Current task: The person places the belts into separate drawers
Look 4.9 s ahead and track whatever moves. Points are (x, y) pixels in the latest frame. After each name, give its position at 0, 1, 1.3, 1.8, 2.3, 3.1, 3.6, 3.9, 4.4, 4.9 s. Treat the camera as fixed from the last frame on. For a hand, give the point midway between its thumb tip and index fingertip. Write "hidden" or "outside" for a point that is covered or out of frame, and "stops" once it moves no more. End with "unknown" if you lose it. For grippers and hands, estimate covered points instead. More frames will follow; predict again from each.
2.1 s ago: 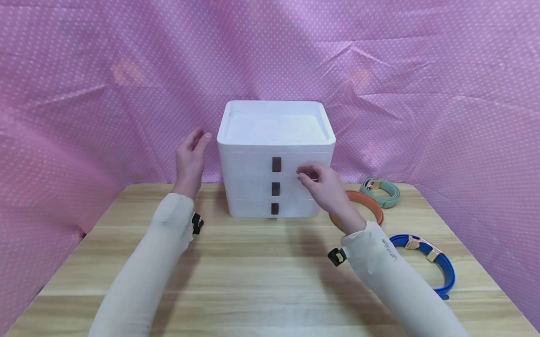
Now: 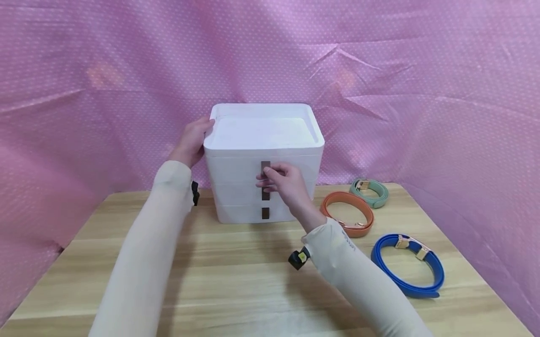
right hand: (259, 170) (257, 174) (258, 174) (259, 177) (260, 180) (259, 181) (258, 181) stops

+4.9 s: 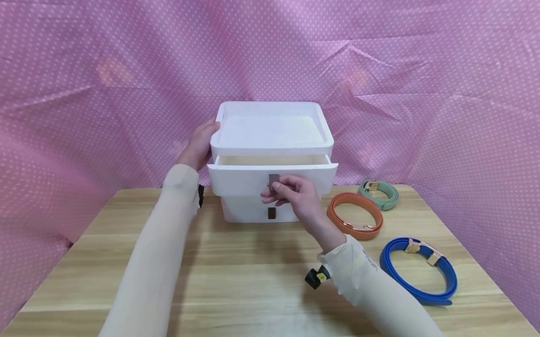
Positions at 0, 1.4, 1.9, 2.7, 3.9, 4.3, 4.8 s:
right hand: (266, 185) (266, 189) (267, 191) (266, 194) (266, 196) stops

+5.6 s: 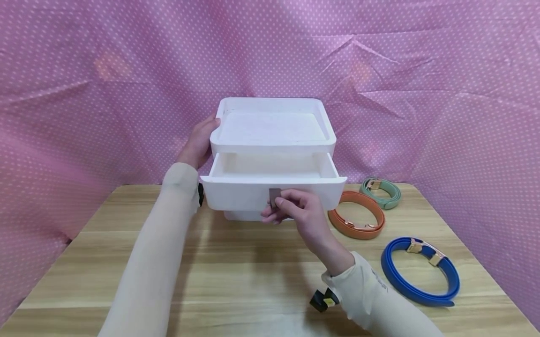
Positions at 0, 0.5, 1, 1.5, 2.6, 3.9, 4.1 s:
right hand: (268, 201) (270, 203) (271, 207) (271, 208) (271, 215) (272, 223) (272, 224)

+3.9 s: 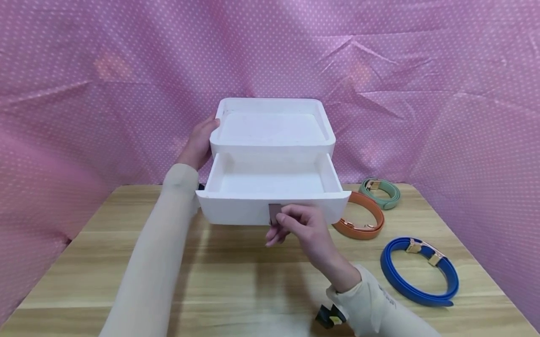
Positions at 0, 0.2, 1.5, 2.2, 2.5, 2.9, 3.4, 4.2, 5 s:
coiled blue belt: (419, 271) (419, 271) (419, 271) (419, 271) (419, 271) (415, 268) (416, 266) (408, 228) (405, 192)
right hand: (272, 221) (272, 223) (285, 231) (358, 249) (378, 265) (380, 270) (387, 268) (406, 235) (407, 201)

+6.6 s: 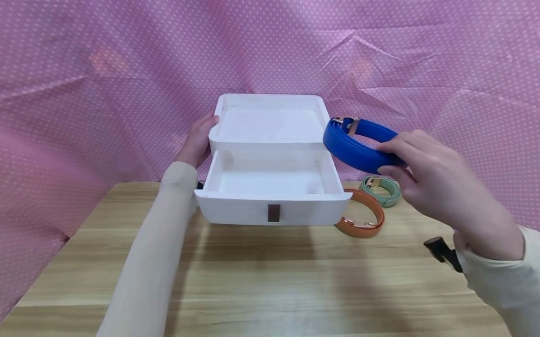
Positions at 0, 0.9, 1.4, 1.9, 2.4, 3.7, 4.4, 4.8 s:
coiled blue belt: (365, 146) (328, 151) (313, 160) (303, 170) (297, 173) (292, 172) stops
right hand: (374, 162) (340, 170) (328, 177) (318, 186) (311, 187) (300, 181) (298, 187) (297, 190)

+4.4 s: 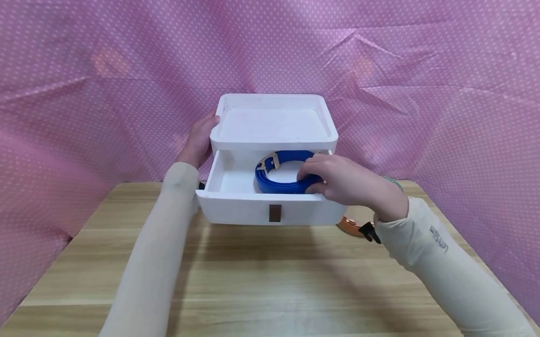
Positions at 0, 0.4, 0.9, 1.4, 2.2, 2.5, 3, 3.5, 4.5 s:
right hand: (299, 186) (297, 189) (298, 194) (297, 193) (291, 178) (292, 188) (279, 225) (275, 229) (271, 223)

